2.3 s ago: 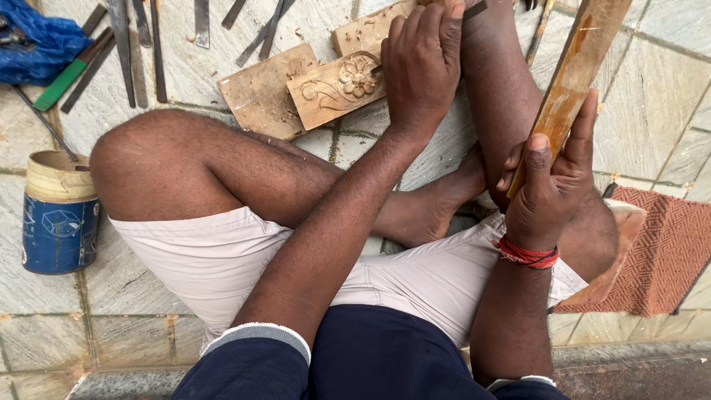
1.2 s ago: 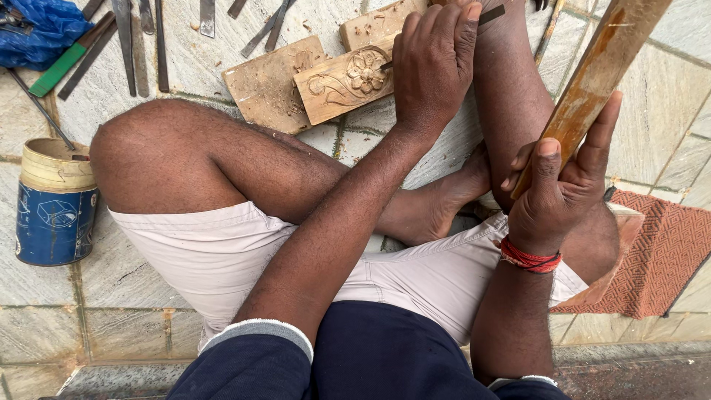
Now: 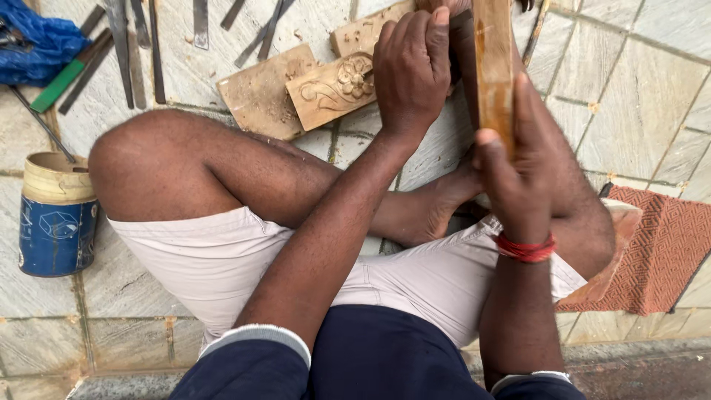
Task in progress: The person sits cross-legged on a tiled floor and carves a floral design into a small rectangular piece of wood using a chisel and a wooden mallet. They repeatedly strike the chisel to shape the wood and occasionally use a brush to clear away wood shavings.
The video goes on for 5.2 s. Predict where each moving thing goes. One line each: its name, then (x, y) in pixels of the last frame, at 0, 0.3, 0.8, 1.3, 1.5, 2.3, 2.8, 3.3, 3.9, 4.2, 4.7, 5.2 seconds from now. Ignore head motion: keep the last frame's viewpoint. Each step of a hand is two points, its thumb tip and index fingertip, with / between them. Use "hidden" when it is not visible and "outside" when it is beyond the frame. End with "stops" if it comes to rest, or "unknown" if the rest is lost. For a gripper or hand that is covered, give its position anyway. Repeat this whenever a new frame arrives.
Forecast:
long flat wooden mallet: (494, 61) (499, 58) (608, 95) (651, 93) (631, 107) (618, 70) (589, 52) (568, 50) (581, 36) (580, 34) (561, 64) (553, 84)
flat steel chisel: (372, 72) (409, 112) (525, 238) outside hidden outside hidden (693, 160) outside stops
thin dark carving gouge: (272, 28) (272, 28) (272, 28) (272, 28) (272, 28) (272, 28) (272, 28) (272, 28) (272, 28) (272, 28) outside (399, 39)
left hand: (448, 16)/(442, 31) (445, 14)/(438, 32) outside (374, 138)/(378, 126) (356, 124)/(350, 117) (356, 140)/(343, 83) (290, 7)/(301, 18) (311, 10)/(298, 10) outside (284, 22)/(267, 15) (315, 24)/(304, 13) (375, 44)/(373, 28)
right hand: (523, 129)/(570, 91) (493, 139)/(533, 91) (568, 153)/(618, 114) (600, 156)/(637, 116) (595, 151)/(613, 112) (556, 136)/(593, 95) (542, 114)/(572, 75) (531, 110)/(559, 71) (530, 105)/(562, 66) (529, 104)/(564, 66) (521, 113)/(571, 75) (516, 120)/(569, 86)

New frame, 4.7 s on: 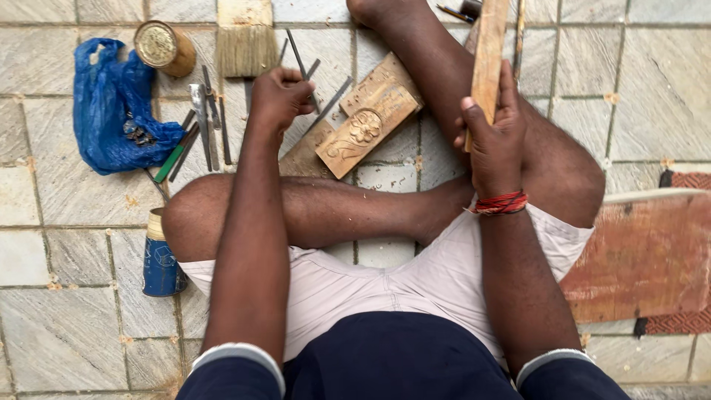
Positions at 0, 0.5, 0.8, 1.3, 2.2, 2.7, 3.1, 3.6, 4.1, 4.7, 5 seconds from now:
long flat wooden mallet: (488, 56) (490, 72) (477, 79) (452, 82) (439, 86) (443, 81) (471, 90) (439, 88) (343, 87) (455, 94) (453, 98)
thin dark carving gouge: (302, 69) (333, 76) (353, 88) (358, 89) (361, 105) (349, 101) (338, 105) (345, 105) (337, 111) (327, 117) (331, 117)
left hand: (313, 89)/(306, 85) (347, 88)/(343, 79) (358, 102)/(359, 88) (360, 104)/(364, 95) (361, 113)/(363, 104) (361, 102)/(356, 99) (354, 103)/(347, 104) (358, 107)/(353, 104) (362, 120)/(355, 108) (345, 112)/(343, 103) (351, 117)/(344, 111)
right hand: (466, 102)/(508, 60) (466, 108)/(512, 69) (457, 113)/(496, 70) (441, 120)/(475, 74) (423, 131)/(442, 89) (448, 144)/(472, 98) (462, 136)/(494, 94) (444, 144)/(472, 101) (404, 161)/(416, 126) (456, 142)/(481, 101) (454, 144)/(479, 103)

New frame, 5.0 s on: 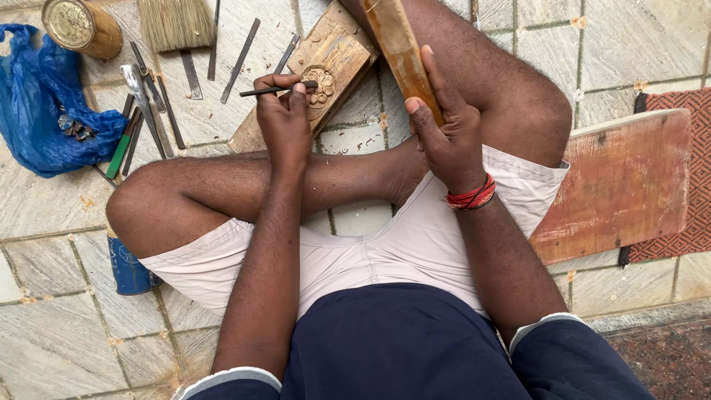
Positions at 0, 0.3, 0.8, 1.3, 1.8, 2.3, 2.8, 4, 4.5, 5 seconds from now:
long flat wooden mallet: (400, 50) (395, 52) (260, 105) (184, 115) (179, 110) (259, 109) (189, 126) (214, 109) (243, 74) (418, 48)
thin dark carving gouge: (279, 89) (283, 92) (301, 94) (287, 101) hidden hidden hidden hidden hidden (284, 71)
left hand: (300, 86)/(291, 79) (303, 89)/(296, 84) (305, 97)/(297, 88) (305, 98)/(302, 96) (309, 98)/(290, 84) (316, 102)/(309, 98) (316, 106)/(307, 97) (310, 87)/(307, 82) (321, 97)/(315, 83) (299, 74)/(294, 67)
right hand: (408, 103)/(430, 52) (402, 105)/(422, 56) (336, 126)/(321, 85) (342, 134)/(326, 91) (331, 127)/(312, 91) (355, 120)/(331, 97) (338, 116)/(334, 91) (374, 151)/(386, 112) (368, 140)/(384, 111) (426, 95)/(424, 90)

